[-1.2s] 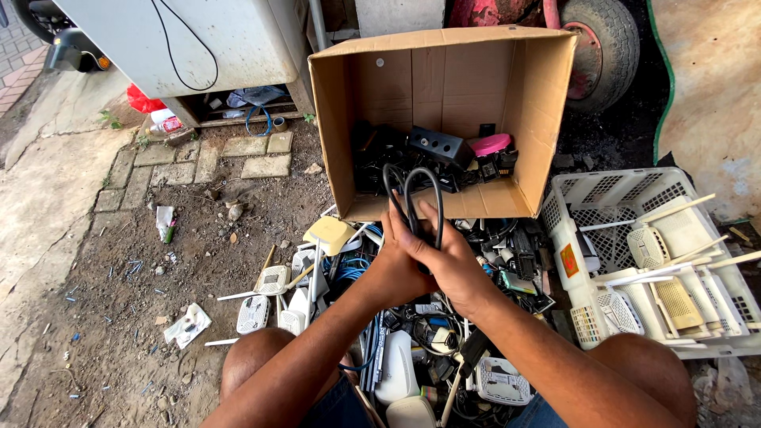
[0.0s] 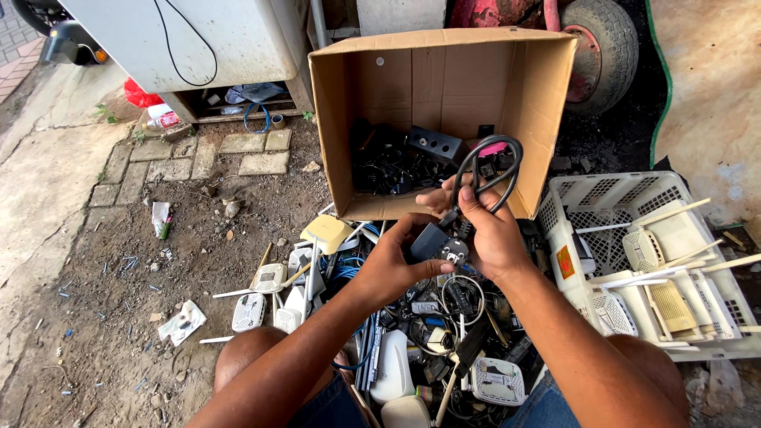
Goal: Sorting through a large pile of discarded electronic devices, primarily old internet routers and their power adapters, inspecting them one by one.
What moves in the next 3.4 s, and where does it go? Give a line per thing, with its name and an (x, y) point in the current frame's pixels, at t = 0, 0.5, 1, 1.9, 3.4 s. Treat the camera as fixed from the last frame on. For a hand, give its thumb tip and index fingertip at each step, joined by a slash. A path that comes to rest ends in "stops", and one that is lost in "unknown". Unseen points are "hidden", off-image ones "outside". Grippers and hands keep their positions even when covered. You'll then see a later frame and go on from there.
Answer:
black power adapter with coiled cord: (461, 209) (447, 220) (436, 218) (407, 268) (396, 182)
left hand: (459, 266)/(447, 223) (458, 277)/(438, 241) (453, 260)/(440, 238) (393, 280)/(402, 267) (381, 383)/(380, 363)
right hand: (460, 187)/(443, 189) (439, 206)/(430, 217) (424, 212)/(415, 189) (414, 286)/(410, 261) (391, 180)/(393, 182)

